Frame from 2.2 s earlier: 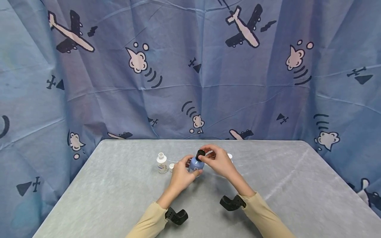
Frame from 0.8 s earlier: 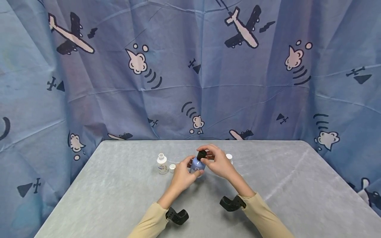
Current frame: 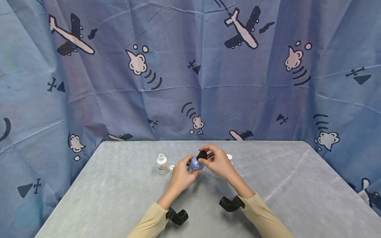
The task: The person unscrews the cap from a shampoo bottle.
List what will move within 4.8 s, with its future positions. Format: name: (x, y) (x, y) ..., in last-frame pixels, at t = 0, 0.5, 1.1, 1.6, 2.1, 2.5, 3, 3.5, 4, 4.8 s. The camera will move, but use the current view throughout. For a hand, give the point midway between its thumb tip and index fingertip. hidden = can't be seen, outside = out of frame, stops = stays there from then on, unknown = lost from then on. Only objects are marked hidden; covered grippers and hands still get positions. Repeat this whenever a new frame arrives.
black bottle cap: (202, 156) (203, 155) (207, 153) (206, 155) (205, 158) (205, 163) (204, 167) stops
left hand: (205, 164) (206, 164) (203, 161) (201, 162) (199, 161) (197, 164) (196, 166) (202, 171) (212, 172) (225, 168)
right hand: (205, 155) (206, 153) (211, 152) (209, 154) (209, 156) (210, 163) (210, 167) (211, 165) (218, 164) (240, 165)

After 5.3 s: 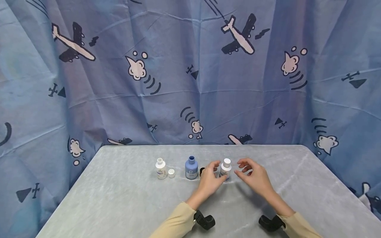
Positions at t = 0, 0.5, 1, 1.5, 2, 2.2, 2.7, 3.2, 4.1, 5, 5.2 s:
white bottle cap: (227, 162) (227, 162) (229, 163) (233, 165) (236, 163) (236, 163) (234, 163) (236, 166) stops
left hand: (230, 168) (233, 168) (235, 170) (239, 172) stops
right hand: (242, 167) (241, 166) (239, 165) (236, 164) (238, 163) (238, 164) (236, 163) (238, 166) (240, 165) stops

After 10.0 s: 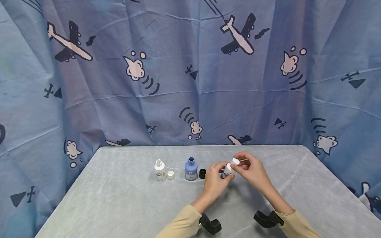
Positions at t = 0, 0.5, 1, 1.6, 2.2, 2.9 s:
white bottle cap: (235, 162) (235, 162) (236, 163) (240, 162) (242, 166) (239, 175)
left hand: (238, 169) (239, 170) (238, 170) (236, 169) (236, 169) (230, 174)
right hand: (239, 161) (237, 161) (237, 162) (242, 162) (245, 164) (243, 175)

